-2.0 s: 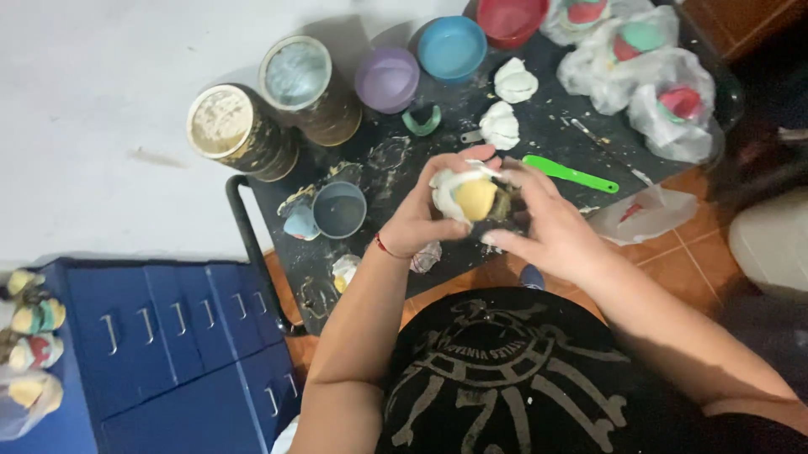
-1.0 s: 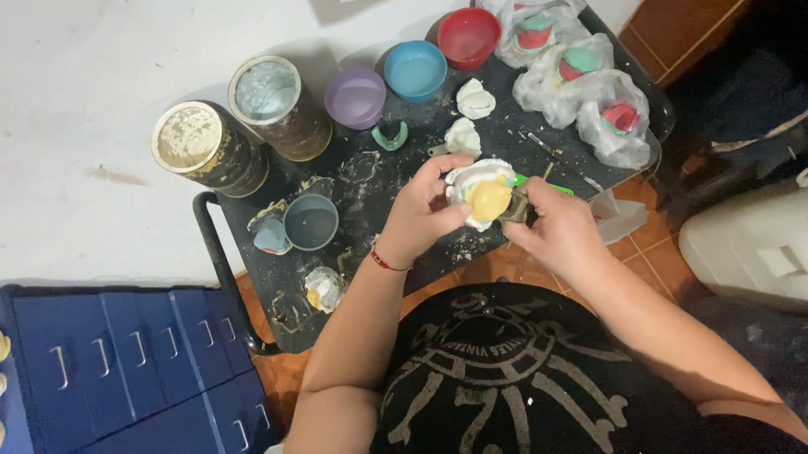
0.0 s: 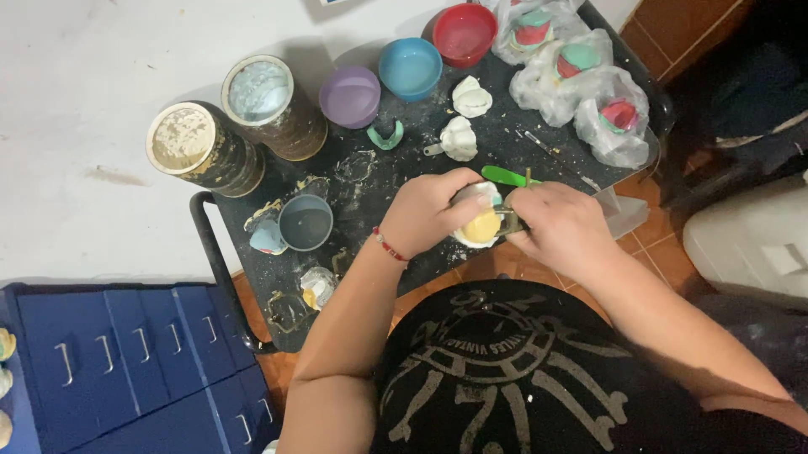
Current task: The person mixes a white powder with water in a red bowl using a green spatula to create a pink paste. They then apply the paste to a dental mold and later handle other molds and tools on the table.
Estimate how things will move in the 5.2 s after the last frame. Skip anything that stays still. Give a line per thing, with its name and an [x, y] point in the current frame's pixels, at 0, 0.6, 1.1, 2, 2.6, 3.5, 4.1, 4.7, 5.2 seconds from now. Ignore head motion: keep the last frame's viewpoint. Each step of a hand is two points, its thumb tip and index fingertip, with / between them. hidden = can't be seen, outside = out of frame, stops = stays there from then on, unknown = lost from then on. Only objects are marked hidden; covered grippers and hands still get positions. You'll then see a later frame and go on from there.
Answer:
metal articulator with green upper dental cast: [490, 224] [488, 200] [484, 202] [658, 135] [503, 199] hidden hidden [485, 189] [485, 189]
white upper dental impression: [476, 208] [468, 195] [468, 190] [440, 194] [454, 196] [459, 207] [468, 214] [467, 211] [403, 220]
left hand: [483, 198]/[483, 188] [497, 249]/[474, 159] [488, 231]/[473, 155] [452, 248]/[438, 158] [462, 244]/[453, 148] [461, 191]/[454, 168] [461, 195]/[474, 177] [462, 194]/[471, 178] [399, 212]/[398, 191]
right hand: [509, 215]/[522, 216] [501, 219]/[515, 204] [496, 216]/[508, 205] [610, 156]/[615, 143] [490, 212]/[490, 205] [476, 178]/[478, 171] [480, 184]/[485, 187] [530, 165]/[520, 170] [677, 198]/[654, 218]

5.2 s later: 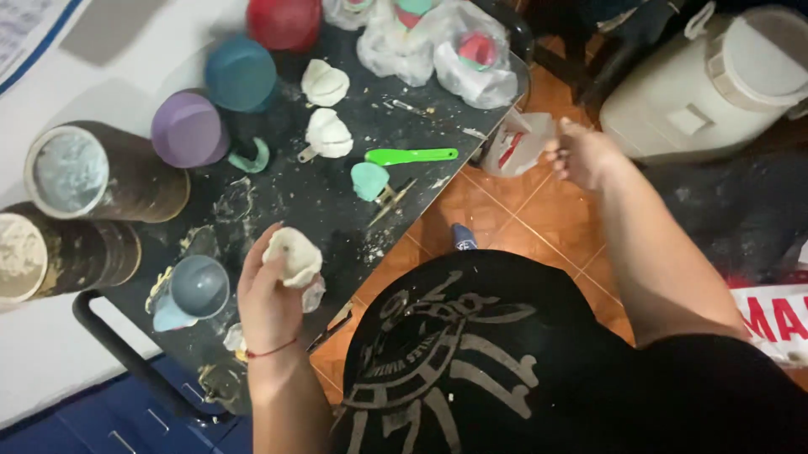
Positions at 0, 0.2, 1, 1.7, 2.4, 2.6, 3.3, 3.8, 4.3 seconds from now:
white upper dental impression: [293, 257] [298, 257] [271, 229] [289, 147] [302, 126] [294, 130] stops
white impression in a tray with a metal handle: [327, 134] [327, 134] [327, 134] [329, 128] [367, 102] stops
metal articulator with yellow and green lower cast: [225, 372] [225, 372] [225, 372] [225, 372] [225, 372] [225, 372] [225, 372] [225, 372] [182, 418]
white horseshoe-shaped lower dental impression: [235, 338] [235, 338] [235, 338] [235, 338] [235, 338] [235, 338] [235, 338] [235, 338] [197, 378]
left hand: [280, 255]/[275, 230] [281, 254]/[277, 229] [250, 217]/[249, 206] [267, 121]/[267, 122] [287, 122]/[285, 113] [229, 190]/[234, 177] [238, 367]/[217, 356] [280, 378]/[214, 349] [195, 411]/[163, 418]
right hand: [562, 120]/[547, 147] [563, 98]/[550, 116] [595, 107]/[590, 105] [342, 153]/[337, 131] [400, 114]/[382, 109] [505, 82]/[497, 88] [382, 163]/[357, 123] [345, 206]/[327, 177] [353, 213]/[334, 191]

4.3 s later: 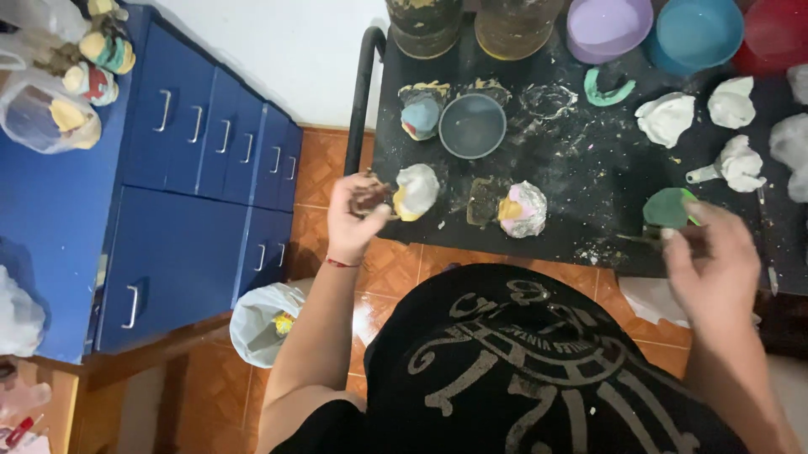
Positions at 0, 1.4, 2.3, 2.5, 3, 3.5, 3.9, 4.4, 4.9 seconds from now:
metal articulator with yellow and green lower cast: [384, 201] [630, 202] [619, 215] [617, 217] [623, 235] [622, 219] [624, 211] [580, 160] [591, 153]
white horseshoe-shaped lower dental impression: [418, 189] [668, 224] [681, 248] [678, 249] [720, 233] [755, 225] outside outside [742, 241]
left hand: [389, 206]/[370, 185] [643, 162]/[644, 145] [630, 189]/[621, 179] [625, 194]/[619, 181] [624, 205]/[633, 181] [623, 199]/[650, 163] [624, 192]/[650, 152] [588, 156]/[612, 121] [630, 148]/[623, 95]
right hand: [672, 233]/[687, 204] [720, 239]/[715, 208] [705, 254]/[691, 237] [705, 253]/[690, 236] [751, 210]/[730, 207] outside/[795, 208] outside outside [803, 218]/[765, 209]

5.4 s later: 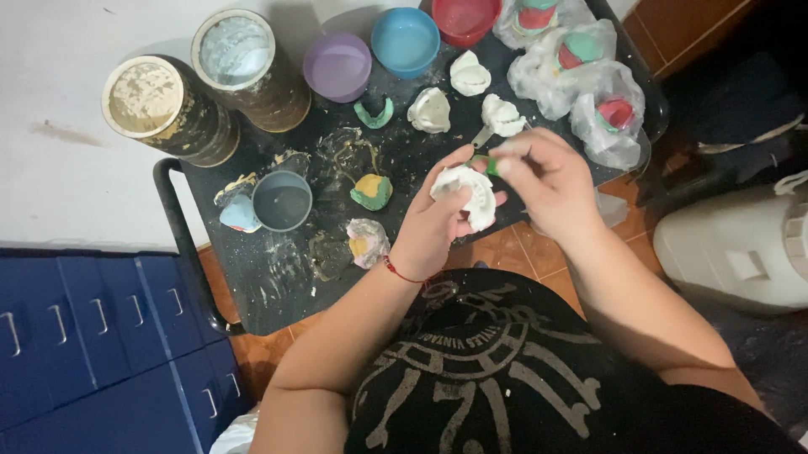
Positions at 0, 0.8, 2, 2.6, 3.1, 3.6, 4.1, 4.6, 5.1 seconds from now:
metal articulator with yellow and green lower cast: [364, 179] [364, 179] [364, 179] [369, 180] [378, 177] [731, 251] outside outside outside
white horseshoe-shaped lower dental impression: [466, 194] [462, 208] [437, 170] [439, 147] [439, 147] [439, 147] [439, 147] hidden hidden
left hand: [470, 190]/[468, 152] [460, 206]/[470, 177] [433, 170]/[453, 155] [386, 193]/[346, 130] [360, 154]/[357, 151] [648, 220]/[649, 198] outside outside outside
right hand: [496, 161]/[494, 153] [649, 178]/[641, 175] [624, 217]/[641, 243] [650, 197]/[652, 223] [619, 261]/[601, 263] [735, 285]/[783, 237] outside outside outside

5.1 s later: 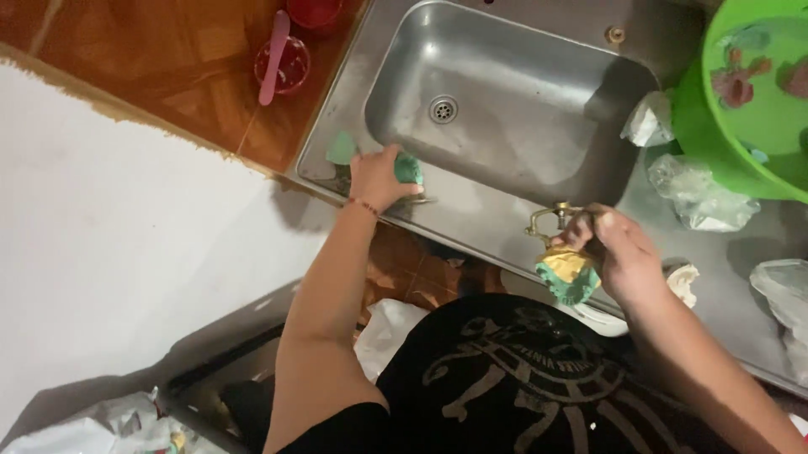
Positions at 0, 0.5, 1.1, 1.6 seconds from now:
metal articulator with yellow and green lower cast: [564, 257] [537, 242] [551, 256] [562, 265]
metal articulator with green lower dental cast: [408, 175] [500, 167] [555, 185] [566, 215]
left hand: [419, 188]/[399, 154] [502, 159]/[500, 125] [573, 191]/[576, 148] [576, 219]/[587, 192]
right hand: [602, 217]/[579, 245] [595, 170]/[543, 212] [601, 210]/[564, 200] [634, 193]/[562, 226]

